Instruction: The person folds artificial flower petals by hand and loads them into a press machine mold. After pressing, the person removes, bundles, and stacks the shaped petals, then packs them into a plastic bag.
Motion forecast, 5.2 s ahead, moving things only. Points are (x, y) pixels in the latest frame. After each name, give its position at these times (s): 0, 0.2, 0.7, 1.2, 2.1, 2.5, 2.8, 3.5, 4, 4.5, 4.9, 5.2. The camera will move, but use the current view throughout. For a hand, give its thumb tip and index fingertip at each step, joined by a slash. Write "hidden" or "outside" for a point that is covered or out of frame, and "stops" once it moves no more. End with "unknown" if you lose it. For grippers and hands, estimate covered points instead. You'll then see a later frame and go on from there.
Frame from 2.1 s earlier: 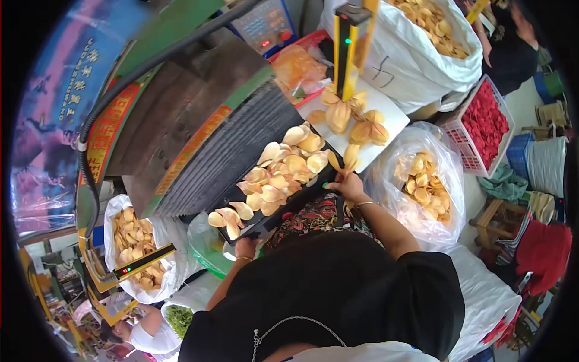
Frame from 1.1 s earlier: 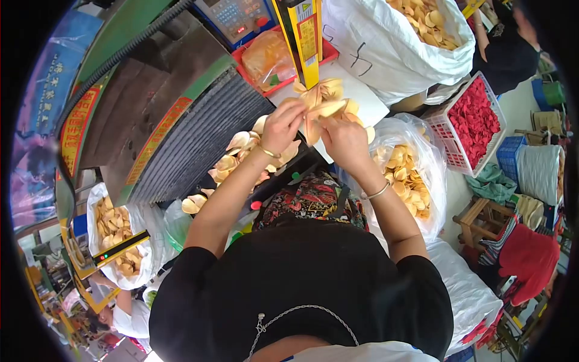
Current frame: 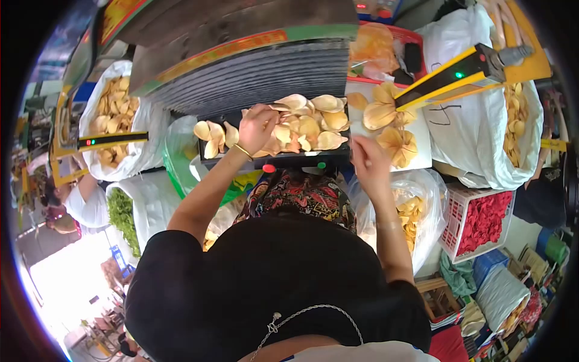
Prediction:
yellow petal piece: hidden hidden hidden hidden hidden (298, 91) (269, 10) (264, 8) stops
yellow petal piece: hidden hidden hidden hidden hidden hidden (222, 30) (226, 13) (221, 11) (223, 11) (223, 23) (231, 27)
left hand: (277, 118)/(277, 114) (268, 114)/(267, 110) (267, 118)/(271, 120) (259, 135)/(264, 136) (273, 103)/(277, 101) (271, 106)/(268, 102) (231, 5)/(233, 7) outside outside outside (241, 4)/(238, 0) (250, 8)/(247, 8)
right hand: (354, 147)/(356, 140) (304, 100)/(307, 95) (275, 134)/(274, 129) (281, 126)/(282, 114) (280, 105)/(282, 101) (300, 84)/(296, 76) outside outside outside outside outside (242, 1)/outside

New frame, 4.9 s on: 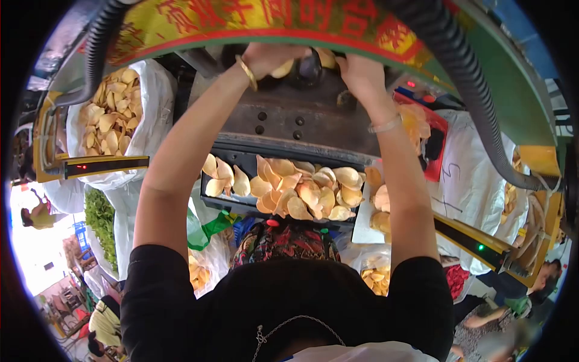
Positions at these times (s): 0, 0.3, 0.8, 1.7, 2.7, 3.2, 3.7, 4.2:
yellow petal piece: (326, 59) (327, 59) (329, 60) (328, 60) hidden hidden (314, 65) (314, 65)
yellow petal piece: (282, 68) (291, 79) (301, 65) (303, 60) hidden hidden hidden hidden
yellow petal piece: hidden hidden hidden hidden hidden (289, 180) (304, 168) (339, 135)
left hand: (314, 54)/(309, 44) (324, 67)/(318, 62) (313, 46)/(310, 53) (308, 50)/(306, 55) (314, 74)/(308, 68) (288, 174)/(287, 170) (291, 158)/(294, 161) (285, 165)/(289, 158)
right hand: (334, 50)/(342, 36) (314, 48)/(318, 39) (320, 44)/(318, 51) (315, 35)/(318, 34) (334, 67)/(343, 54) (306, 173)/(308, 166) (307, 160)/(298, 148) (355, 130)/(353, 123)

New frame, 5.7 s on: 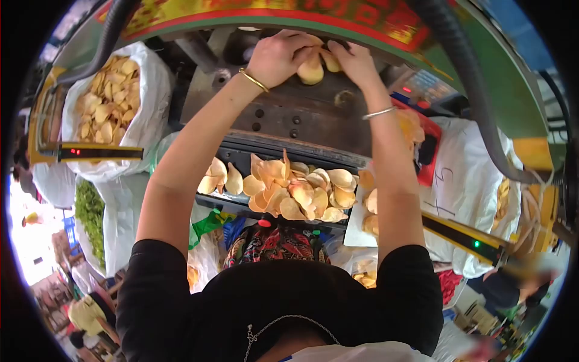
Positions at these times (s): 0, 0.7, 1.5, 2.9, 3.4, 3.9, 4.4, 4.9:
yellow-pink petal cluster: hidden (210, 175) (220, 167) (219, 143) (260, 64) (261, 66) (267, 66) (263, 63)
left hand: (308, 47)/(311, 38) (204, 183)/(200, 179) (221, 160)/(224, 158) (218, 130)/(224, 131) (259, 43)/(259, 46) (258, 49)/(249, 56) (258, 48)/(262, 51) (250, 54)/(246, 55)
right hand: (323, 49)/(322, 37) (280, 112)/(282, 101) (227, 169)/(231, 166) (220, 125)/(223, 125) (266, 36)/(266, 41) (267, 27)/(279, 26) (266, 46)/(271, 53) (270, 56)/(274, 61)

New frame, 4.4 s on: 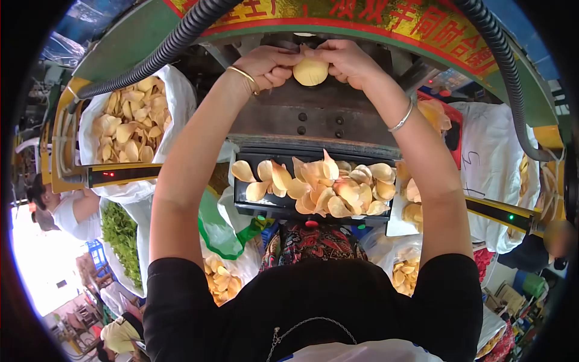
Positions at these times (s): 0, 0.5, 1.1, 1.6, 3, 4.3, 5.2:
yellow-pink petal cluster: (310, 71) (301, 68) (310, 74) (307, 73) (320, 79) (323, 73) (269, 27)
left hand: (300, 52)/(303, 56) (287, 59)/(282, 60) (294, 51)/(286, 54) (308, 65)/(302, 66) (304, 64)/(301, 58) (358, 53)/(358, 48) (265, 218)/(252, 217)
right hand: (308, 50)/(311, 57) (310, 60)/(314, 65) (313, 64)/(316, 63) (317, 65)/(321, 68) (318, 75)/(308, 47) (377, 47)/(374, 38) (361, 229)/(369, 225)

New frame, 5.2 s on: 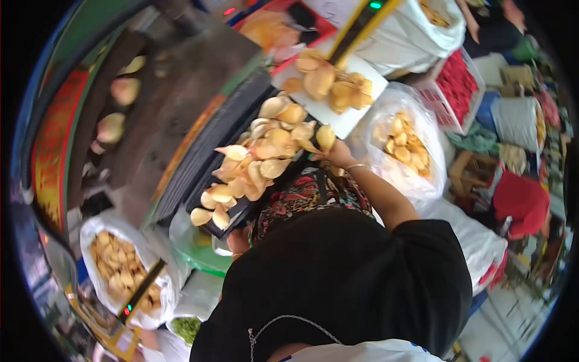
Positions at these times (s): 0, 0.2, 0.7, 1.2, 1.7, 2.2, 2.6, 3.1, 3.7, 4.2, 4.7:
pressed yellow petal cluster: (324, 139) (323, 140) (358, 155) (354, 69) (347, 57) hidden hidden hidden hidden hidden hidden
bundle of large yellow petals: (317, 75) (317, 75) (317, 75) (317, 75) (317, 75) (317, 75) (327, 67) (334, 69) (381, 85) (407, 133) (386, 65)
bundle of small yellow petals: (350, 92) (350, 92) (350, 92) (348, 90) (346, 88) (344, 87) (342, 98) (346, 102) (378, 138) (389, 167) (402, 131)
left hand: (249, 226)/(242, 234) (248, 225)/(243, 234) (267, 205)/(265, 206) (328, 80)/(329, 72) (338, 68)/(337, 56) (352, 90)/(345, 83) (350, 71)/(348, 72) (360, 83)/(355, 76) (398, 110)/(402, 103) (446, 159)/(446, 150) (412, 96)/(427, 97)
right hand: (313, 160)/(320, 148) (314, 161)/(320, 148) (363, 158)/(361, 152) (359, 89)/(360, 86) (346, 80)/(352, 62) (351, 93)/(357, 70) (357, 106)/(353, 86) (362, 114)/(365, 97) (397, 139)/(393, 119) (398, 167)/(388, 149) (427, 139)/(422, 112)

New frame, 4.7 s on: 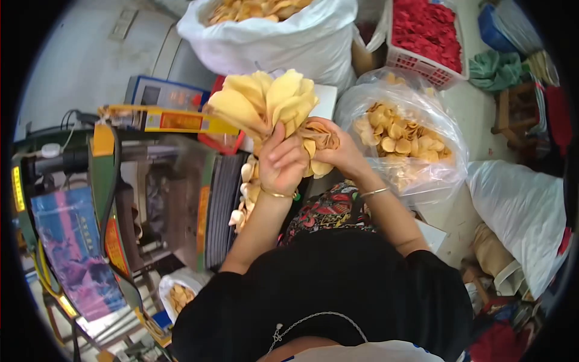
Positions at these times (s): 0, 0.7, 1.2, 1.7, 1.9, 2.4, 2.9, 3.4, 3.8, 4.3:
bundle of large yellow petals: (267, 101) (266, 225) (262, 167) (280, 179) (286, 179) (279, 178) (251, 253) (229, 262) (240, 268) (296, 285)
bundle of small yellow petals: (317, 149) (347, 208) (433, 159) hidden hidden hidden hidden hidden hidden hidden
left hand: (269, 127)/(286, 113) (235, 239)/(255, 220) (268, 179)/(281, 171) (291, 178)/(301, 174) (291, 177)/(300, 175) (273, 191)/(278, 199) (249, 285)/(257, 286) (257, 343)/(265, 342) (248, 287)/(245, 287) (284, 308)/(283, 306)
right hand: (316, 153)/(308, 123) (364, 218)/(353, 213) (418, 156)/(424, 153) (405, 126)/(406, 120) (406, 124)/(409, 121) (334, 179)/(309, 153) (253, 283)/(223, 281) (208, 284)/(202, 290) (226, 296)/(221, 290) (275, 311)/(284, 313)

